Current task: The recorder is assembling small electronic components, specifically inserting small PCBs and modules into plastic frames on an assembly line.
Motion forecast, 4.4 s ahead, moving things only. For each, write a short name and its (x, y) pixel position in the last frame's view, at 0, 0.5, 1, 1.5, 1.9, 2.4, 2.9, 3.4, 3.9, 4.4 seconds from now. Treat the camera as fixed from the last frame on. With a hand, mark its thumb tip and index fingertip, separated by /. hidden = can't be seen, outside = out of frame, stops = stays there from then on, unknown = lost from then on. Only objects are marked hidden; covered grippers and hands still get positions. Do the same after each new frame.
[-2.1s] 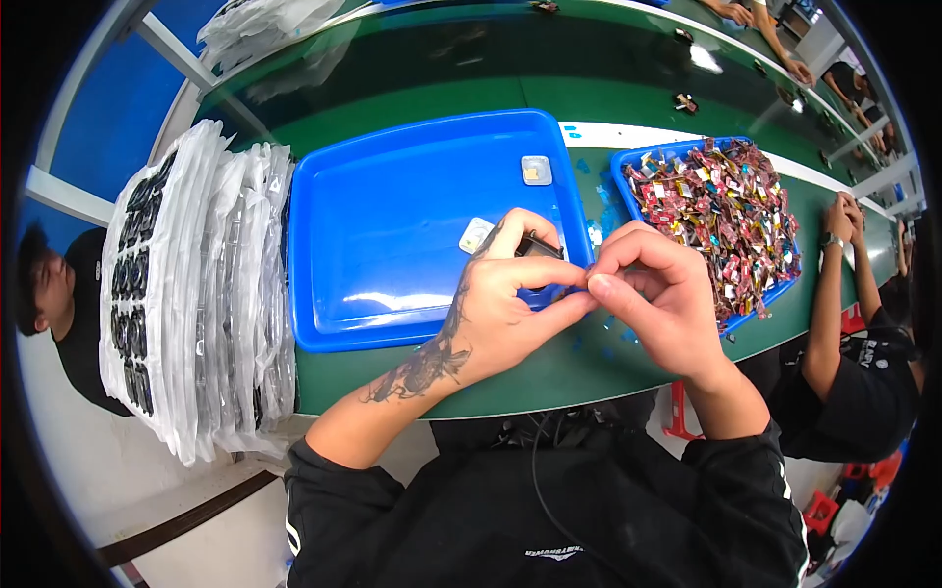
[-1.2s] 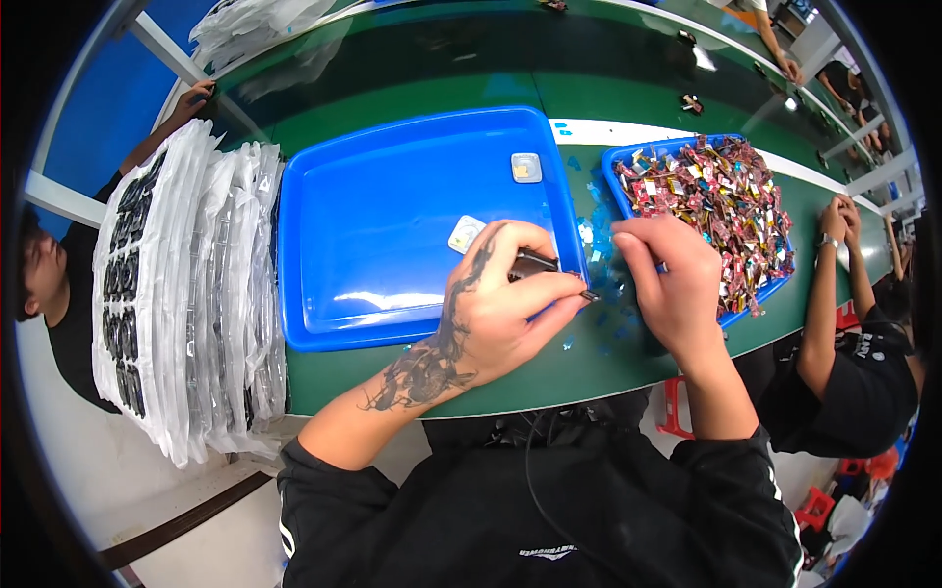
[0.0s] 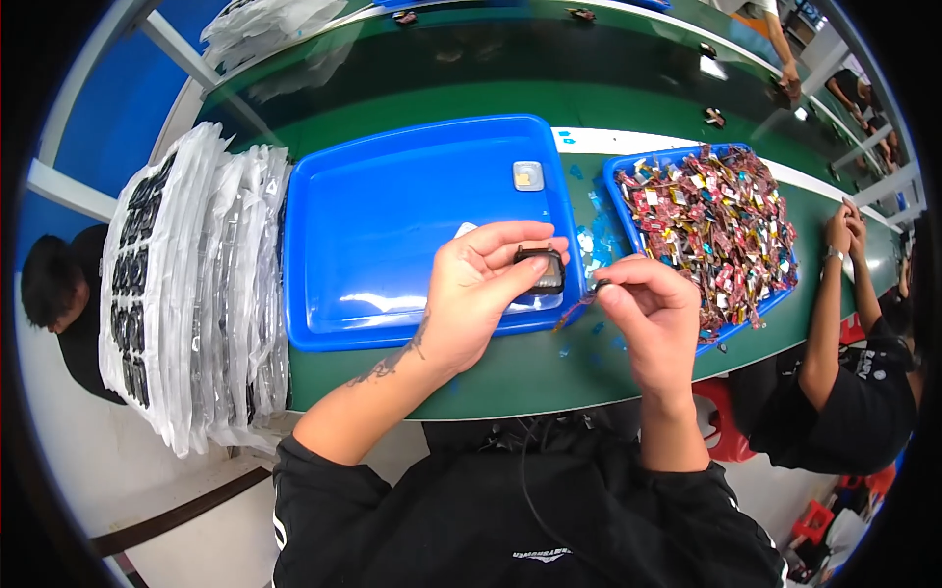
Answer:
black watch case frame: (540, 270) (573, 254) (582, 264) (590, 296) (564, 260) (561, 266) (554, 278) (536, 302) (564, 262) (568, 268)
small red PCB with battery and wires: (580, 303) (573, 271) (568, 291) (571, 296) (573, 300) (577, 296) (576, 308) (561, 287) (571, 268) (568, 265)
left hand: (542, 261)/(551, 226) (558, 282)/(568, 228) (561, 296)/(581, 240) (563, 309)/(595, 259) (540, 259)/(565, 219) (542, 294)/(584, 272) (553, 300)/(572, 283) (555, 304)/(565, 279) (557, 296)/(579, 254) (560, 292)/(560, 215)
right hand: (592, 298)/(591, 279) (579, 280)/(587, 270) (584, 290)/(588, 280) (584, 300)/(621, 283) (598, 282)/(634, 235) (590, 303)/(594, 278) (593, 297)/(591, 287) (581, 301)/(600, 269) (581, 285)/(606, 259) (573, 287)/(603, 243)

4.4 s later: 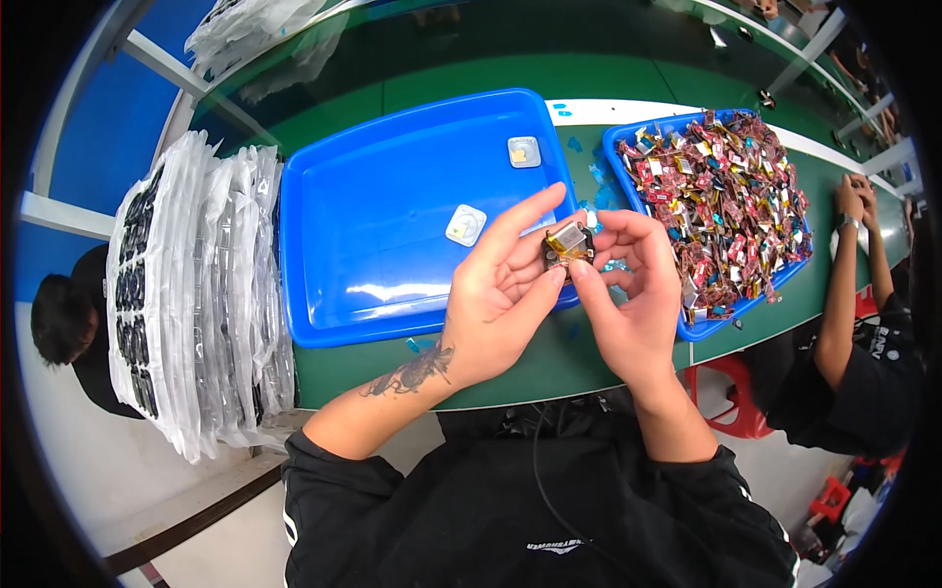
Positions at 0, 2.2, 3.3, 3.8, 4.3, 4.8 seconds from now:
black watch case frame: (568, 245) (644, 43) (644, 43) hidden hidden hidden
small red PCB with battery and wires: (568, 243) (658, 60) (658, 60) hidden hidden hidden
right hand: (574, 266)/(603, 218) (459, 242)/(445, 213) unknown

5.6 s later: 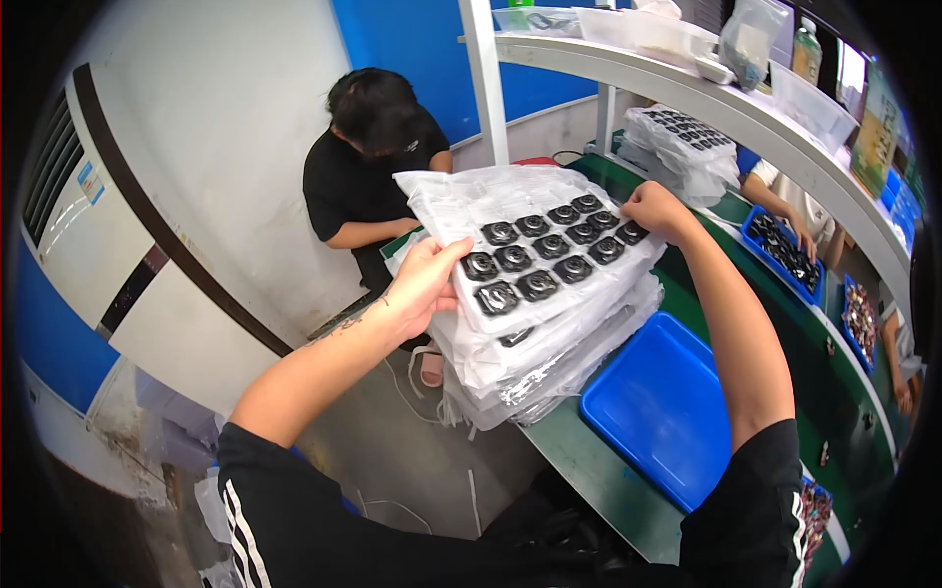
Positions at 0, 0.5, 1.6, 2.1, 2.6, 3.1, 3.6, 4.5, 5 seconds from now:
translucent tray for black watch cases: (530, 244) (630, 260) (757, 337) (773, 322) (694, 381) (546, 511) (356, 535) (255, 492) (224, 471)
translucent tray for black watch cases: (500, 341) (500, 341) (500, 341) (500, 341) (500, 341) (500, 341) (500, 341) (500, 341) (513, 265)
left hand: (470, 243)/(473, 250) (543, 238)/(555, 233) (666, 304)/(669, 291) (698, 285)/(684, 272) (676, 340)/(641, 283) (504, 529)/(507, 524) (320, 531)/(315, 521) (252, 471)/(244, 467) (436, 296)/(429, 313)
right hand: (625, 211)/(634, 216) (705, 242)/(709, 250) (761, 392)/(771, 366) (778, 371)/(780, 360) (855, 371)/(875, 324) (767, 510)/(767, 472) (716, 500)/(707, 472) (654, 396)/(651, 386) (629, 211)/(635, 214)

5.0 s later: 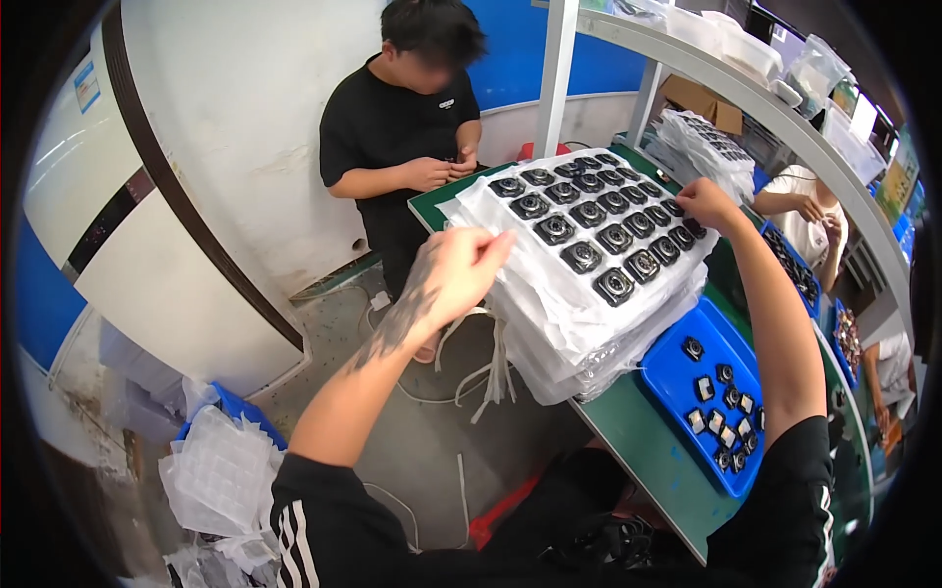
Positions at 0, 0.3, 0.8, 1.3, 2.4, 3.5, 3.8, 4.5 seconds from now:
translucent tray for black watch cases: (586, 228) (589, 224) (607, 221) (682, 247) (780, 322) (792, 317) (796, 319) (810, 324)
left hand: (505, 249)/(485, 270) (542, 230)/(517, 264) (528, 215)/(517, 238) (589, 207)/(584, 214) (724, 269)/(711, 269) (730, 252)/(711, 266) (733, 256)/(715, 261) (725, 241)/(715, 244)
right hand: (675, 199)/(678, 203) (675, 191)/(676, 193) (671, 183)/(667, 197) (735, 227)/(731, 234) (791, 373)/(799, 368) (820, 347)/(817, 337) (831, 338)/(822, 330) (838, 347)/(824, 352)

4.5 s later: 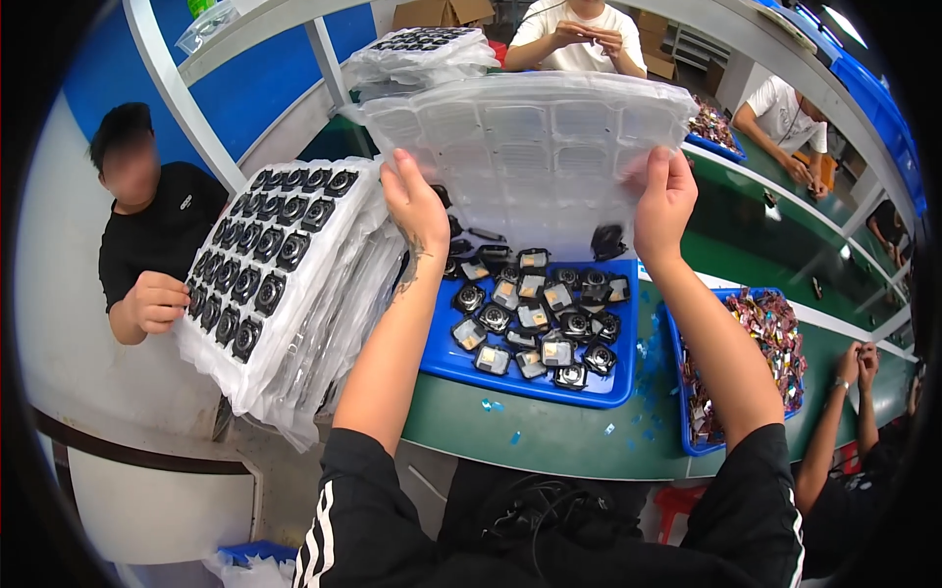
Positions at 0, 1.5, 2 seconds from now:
translucent tray for black watch cases: (533, 165) outside outside
left hand: (398, 151)/(408, 157) outside (218, 492)/(226, 492)

